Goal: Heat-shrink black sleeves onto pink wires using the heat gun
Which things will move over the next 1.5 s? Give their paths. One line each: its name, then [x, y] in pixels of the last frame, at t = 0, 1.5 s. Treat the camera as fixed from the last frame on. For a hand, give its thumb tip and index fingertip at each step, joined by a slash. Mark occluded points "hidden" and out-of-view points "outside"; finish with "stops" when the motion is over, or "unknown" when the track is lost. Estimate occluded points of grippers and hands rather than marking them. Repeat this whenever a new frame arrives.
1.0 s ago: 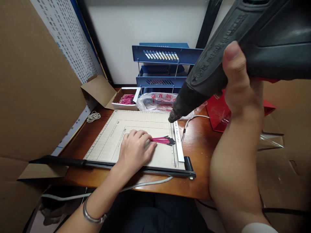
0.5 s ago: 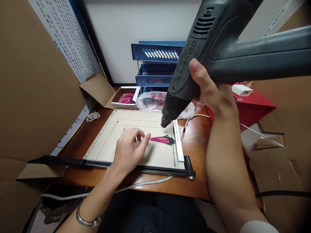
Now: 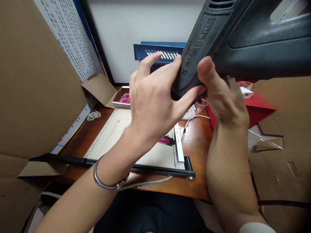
black heat gun: [219, 39] [254, 59]
left hand: [199, 87]/[185, 60] [158, 152]/[158, 140]
right hand: [192, 62]/[190, 45] [233, 76]/[241, 54]

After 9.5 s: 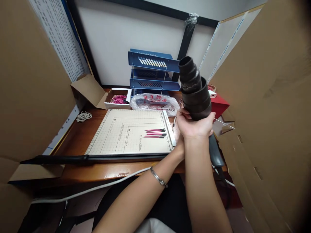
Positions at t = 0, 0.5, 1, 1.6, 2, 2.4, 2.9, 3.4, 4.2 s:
bundle of pink wires with black sleeves: [155, 133] [155, 133] [157, 133] [154, 120] [151, 121] [152, 123] [153, 124] stops
left hand: [209, 131]/[214, 128] [167, 142]/[154, 149] [158, 138]/[152, 130] [154, 122]/[147, 125] [152, 120]/[146, 125] [153, 124]/[149, 128] [153, 126]/[151, 127] [154, 127]/[152, 127] [152, 124]/[151, 127]
right hand: [215, 111]/[199, 110] [201, 111]/[198, 103] [196, 114]/[192, 104] [181, 87]/[169, 99] [158, 116]/[159, 119] [160, 123]/[159, 125] [158, 126]/[162, 127] [159, 123]/[160, 123] [156, 124]/[158, 126]

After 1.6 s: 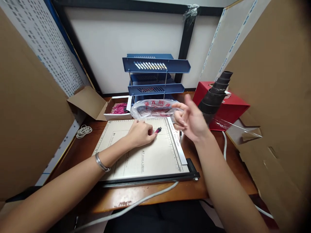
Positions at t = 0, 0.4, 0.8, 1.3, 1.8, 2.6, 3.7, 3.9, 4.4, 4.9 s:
left hand: [157, 134]/[150, 137] [155, 131]/[148, 137] [157, 137]/[152, 141] [157, 139]/[155, 140] [157, 140]/[155, 140] [155, 136]/[155, 139] [156, 137]/[159, 138] [157, 138]/[161, 138] [157, 139]/[161, 139] [156, 136]/[154, 139]
right hand: [186, 93]/[172, 108] [161, 127]/[163, 129] [165, 135]/[164, 136] [162, 139]/[167, 139] [163, 136]/[164, 135] [160, 136]/[162, 138] [165, 137]/[165, 140] [163, 136]/[165, 140] [164, 136]/[167, 140] [162, 136]/[160, 141]

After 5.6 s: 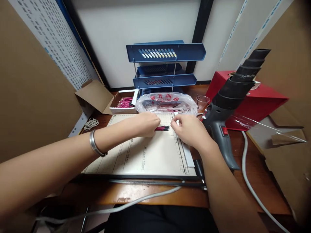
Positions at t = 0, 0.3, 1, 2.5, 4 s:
bundle of pink wires with black sleeves: [160, 129] [161, 127] [158, 130] [169, 108] [172, 96]
left hand: [151, 129]/[151, 130] [152, 130]/[152, 132] [152, 130]/[150, 134] [167, 110]/[170, 109] [173, 100]/[167, 105]
right hand: [175, 122]/[172, 126] [174, 122]/[171, 125] [171, 120]/[171, 124] [167, 122]/[168, 126] [166, 121]/[167, 125]

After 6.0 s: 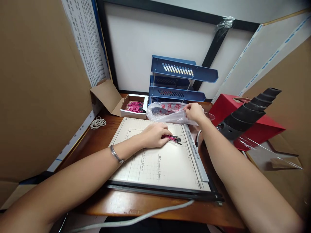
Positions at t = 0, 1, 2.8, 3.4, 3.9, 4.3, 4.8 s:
clear plastic bag with red print: [170, 112] [172, 113] hidden [176, 114] stops
left hand: [170, 138]/[172, 139] [176, 149]/[172, 139] [174, 143]/[172, 138] [172, 142]/[171, 138] [171, 138]/[170, 137] [175, 146]/[171, 138] [174, 154]/[173, 138]
right hand: [186, 110]/[183, 111] [180, 116]/[183, 122] unknown

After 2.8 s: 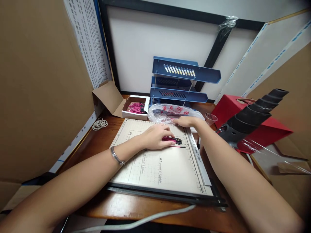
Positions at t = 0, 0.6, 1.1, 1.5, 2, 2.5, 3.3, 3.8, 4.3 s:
left hand: [176, 145]/[174, 140] [173, 144]/[172, 140] [172, 140]/[171, 139] [177, 148]/[172, 140] [175, 156]/[174, 140] [172, 143]/[173, 139] stops

